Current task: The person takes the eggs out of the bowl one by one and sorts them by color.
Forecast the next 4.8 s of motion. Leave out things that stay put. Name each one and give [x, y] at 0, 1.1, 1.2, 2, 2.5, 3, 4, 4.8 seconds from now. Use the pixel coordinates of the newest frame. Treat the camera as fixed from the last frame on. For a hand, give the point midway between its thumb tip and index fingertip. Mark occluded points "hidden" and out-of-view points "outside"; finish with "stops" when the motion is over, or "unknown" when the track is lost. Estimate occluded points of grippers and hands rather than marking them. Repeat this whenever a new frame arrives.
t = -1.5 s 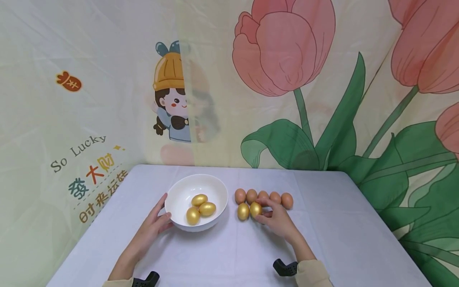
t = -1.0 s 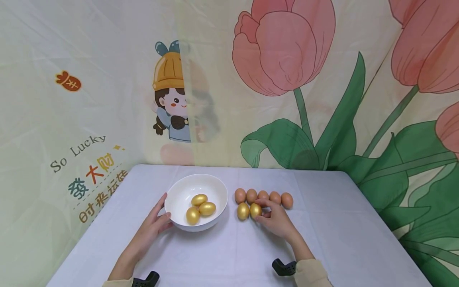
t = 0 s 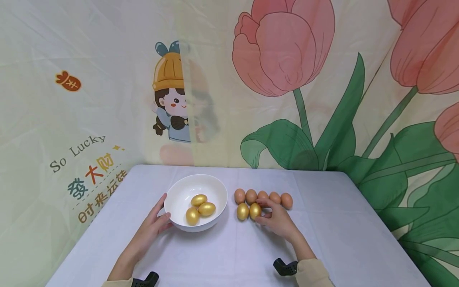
golden egg: [192, 215] [192, 215] [192, 215] [190, 215] [187, 216] [186, 214] [222, 197] [264, 206]
right hand: [254, 211] [205, 199] [199, 202] [186, 215] [183, 217] [182, 216] [219, 199] [262, 207]

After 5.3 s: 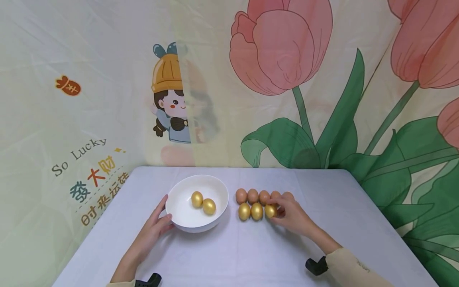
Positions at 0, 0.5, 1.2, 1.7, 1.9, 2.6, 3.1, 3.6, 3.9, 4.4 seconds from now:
golden egg: [197, 199] [197, 199] [197, 199] [197, 199] [197, 199] [197, 199] [197, 199] [197, 199] [197, 199] [188, 205]
right hand: [268, 213] [266, 215] [266, 214] [266, 214] [267, 214] [249, 202] [217, 194] [198, 193] [194, 194] [186, 204]

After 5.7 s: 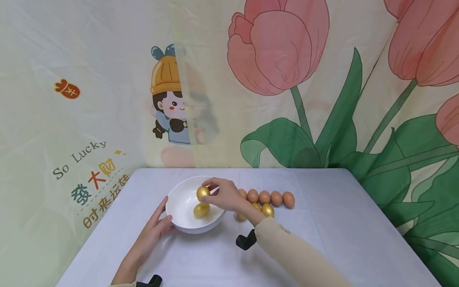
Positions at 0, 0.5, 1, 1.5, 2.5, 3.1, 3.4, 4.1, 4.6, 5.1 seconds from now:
golden egg: [203, 194] [238, 192] [272, 203] [283, 210] [281, 212] stops
right hand: [199, 195] [235, 193] [270, 203] [281, 210] [279, 212] [279, 212] [280, 213] [267, 202] [235, 197] [206, 201]

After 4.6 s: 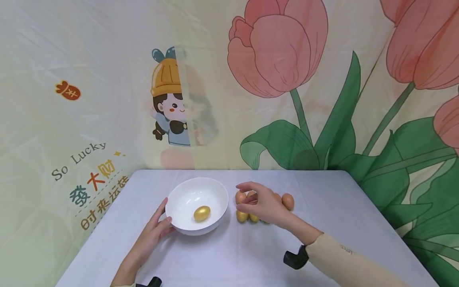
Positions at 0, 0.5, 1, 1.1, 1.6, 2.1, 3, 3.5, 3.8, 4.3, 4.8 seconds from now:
golden egg: [202, 213] [202, 213] [202, 213] [202, 213] [192, 216] [184, 217] [185, 212] [203, 201] [220, 197] [254, 199] [286, 204]
right hand: [235, 199] [206, 202] [196, 204] [195, 205] [187, 210] [181, 217] [180, 214] [198, 203] [217, 199] [252, 201] [284, 205]

